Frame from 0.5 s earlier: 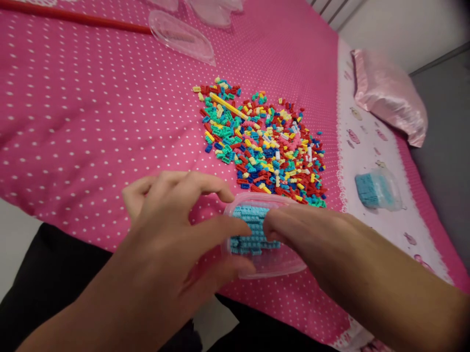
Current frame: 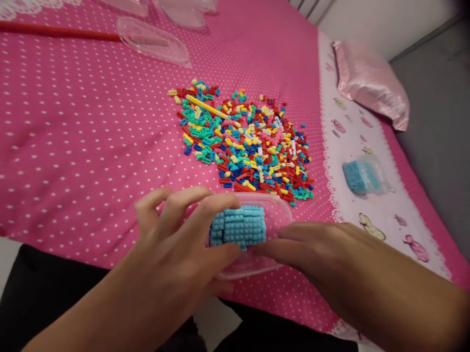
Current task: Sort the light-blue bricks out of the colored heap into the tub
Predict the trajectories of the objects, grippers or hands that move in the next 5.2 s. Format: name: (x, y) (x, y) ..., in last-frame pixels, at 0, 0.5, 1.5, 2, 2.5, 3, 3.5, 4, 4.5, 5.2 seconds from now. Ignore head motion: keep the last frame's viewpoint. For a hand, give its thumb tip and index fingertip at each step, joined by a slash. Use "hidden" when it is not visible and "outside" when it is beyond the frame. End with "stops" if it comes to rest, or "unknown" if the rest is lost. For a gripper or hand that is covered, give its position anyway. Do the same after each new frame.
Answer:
small light-blue brick: hidden hidden hidden (301, 298) (280, 264) (266, 241) (258, 244) hidden hidden hidden
small light-blue brick: hidden hidden (294, 245) (304, 258) (317, 275) hidden hidden hidden hidden hidden
left hand: (223, 251)/(245, 245) (231, 255)/(246, 244) (246, 284)/(251, 261) (292, 275)/(292, 277) unknown
right hand: (292, 253)/(248, 259) (280, 249)/(246, 258) (274, 249)/(273, 269) (283, 326)/(277, 337) (274, 292)/(264, 279) (284, 229)/(271, 242) (281, 228)/(275, 251) (276, 235)/(271, 254) (273, 237)/(266, 248) (273, 230)/(261, 233)

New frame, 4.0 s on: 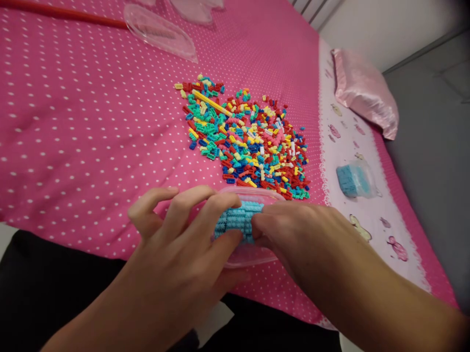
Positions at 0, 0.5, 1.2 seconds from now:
left hand: (240, 250)/(242, 234) (241, 251)/(243, 233) (252, 244)/(263, 220)
right hand: (275, 230)/(270, 248) (272, 232)/(266, 243) (272, 226)/(261, 229)

